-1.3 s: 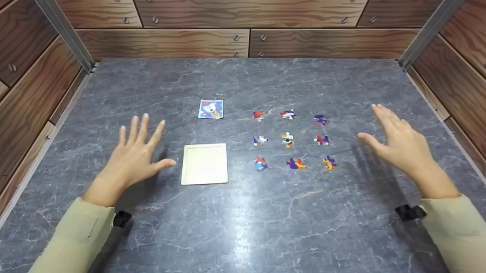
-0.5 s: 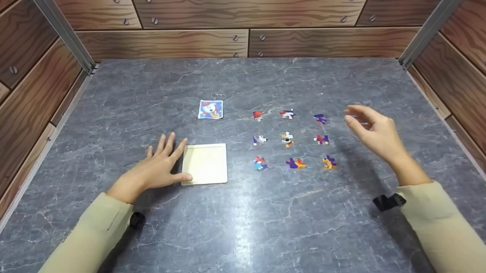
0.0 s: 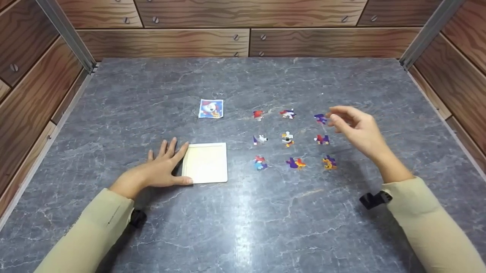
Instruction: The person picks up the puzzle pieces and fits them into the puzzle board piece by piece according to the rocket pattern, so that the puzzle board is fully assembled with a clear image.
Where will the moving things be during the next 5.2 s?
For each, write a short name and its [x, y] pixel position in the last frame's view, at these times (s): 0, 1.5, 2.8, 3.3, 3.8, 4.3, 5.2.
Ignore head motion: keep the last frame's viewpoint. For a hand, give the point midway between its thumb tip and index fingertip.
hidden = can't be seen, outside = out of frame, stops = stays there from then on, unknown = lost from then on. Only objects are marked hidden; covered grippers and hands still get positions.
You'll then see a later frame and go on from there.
red corner puzzle piece: [258, 114] [258, 114] [258, 114] [256, 115] [258, 114] [259, 112] [247, 116]
right hand: [334, 118] [281, 112] [268, 120] [268, 123] [269, 122] [271, 120] [259, 125]

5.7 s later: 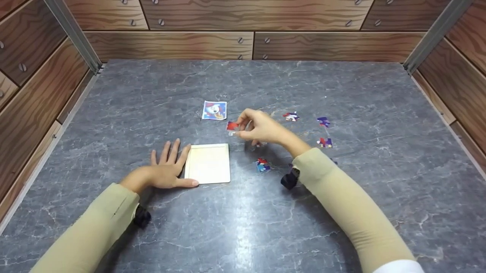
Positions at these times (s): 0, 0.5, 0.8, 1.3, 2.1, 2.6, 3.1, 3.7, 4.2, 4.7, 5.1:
red corner puzzle piece: [232, 127] [216, 140] [207, 146] [199, 150] [195, 153] stops
right hand: [245, 135] [230, 147] [221, 152] [215, 155] [209, 156] [212, 153] [224, 145] [244, 138] [265, 130] [295, 122] [304, 121]

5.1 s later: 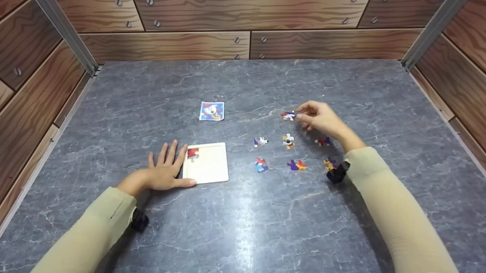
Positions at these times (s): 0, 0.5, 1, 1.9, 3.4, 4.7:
red, white and purple puzzle piece: [288, 115] [288, 115] [289, 115] [289, 115] [279, 111] [232, 132]
right hand: [302, 120] [301, 122] [298, 123] [299, 123] [290, 120] [244, 140]

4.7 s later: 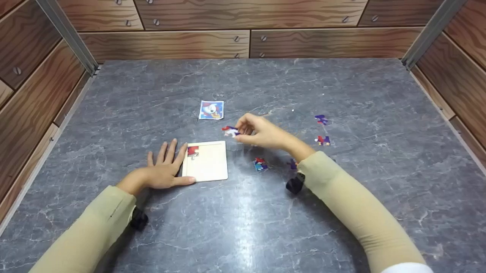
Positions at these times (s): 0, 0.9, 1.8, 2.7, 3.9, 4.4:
red, white and purple puzzle piece: [232, 131] [207, 147] [203, 150] stops
right hand: [244, 139] [221, 152] [217, 153] [217, 153] [235, 143] [253, 137]

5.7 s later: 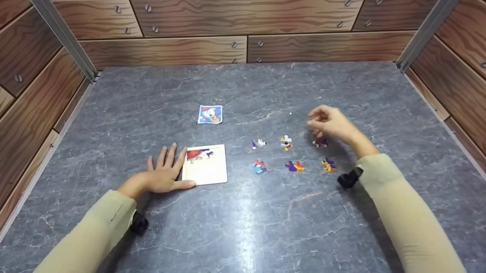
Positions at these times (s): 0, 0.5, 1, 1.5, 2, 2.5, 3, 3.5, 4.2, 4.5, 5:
purple corner puzzle piece: [318, 121] [318, 121] [318, 121] [319, 121] [318, 123] [320, 119] [318, 116] [310, 114] [284, 118] [273, 121] [250, 128]
right hand: [313, 125] [329, 124] [329, 127] [325, 126] [325, 128] [328, 125] [325, 123] [318, 121] [294, 126] [282, 128] [260, 135]

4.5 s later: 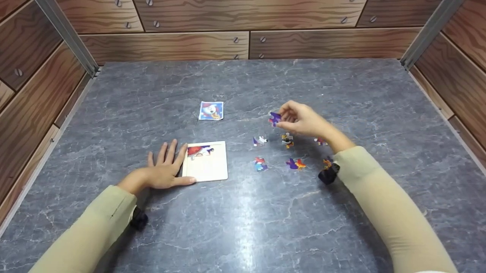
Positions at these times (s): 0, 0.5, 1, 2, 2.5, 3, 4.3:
purple corner puzzle piece: [274, 118] [251, 124] [229, 139] [217, 149] stops
right hand: [284, 126] [262, 132] [240, 145] [229, 153] [227, 153] [225, 149] [268, 139]

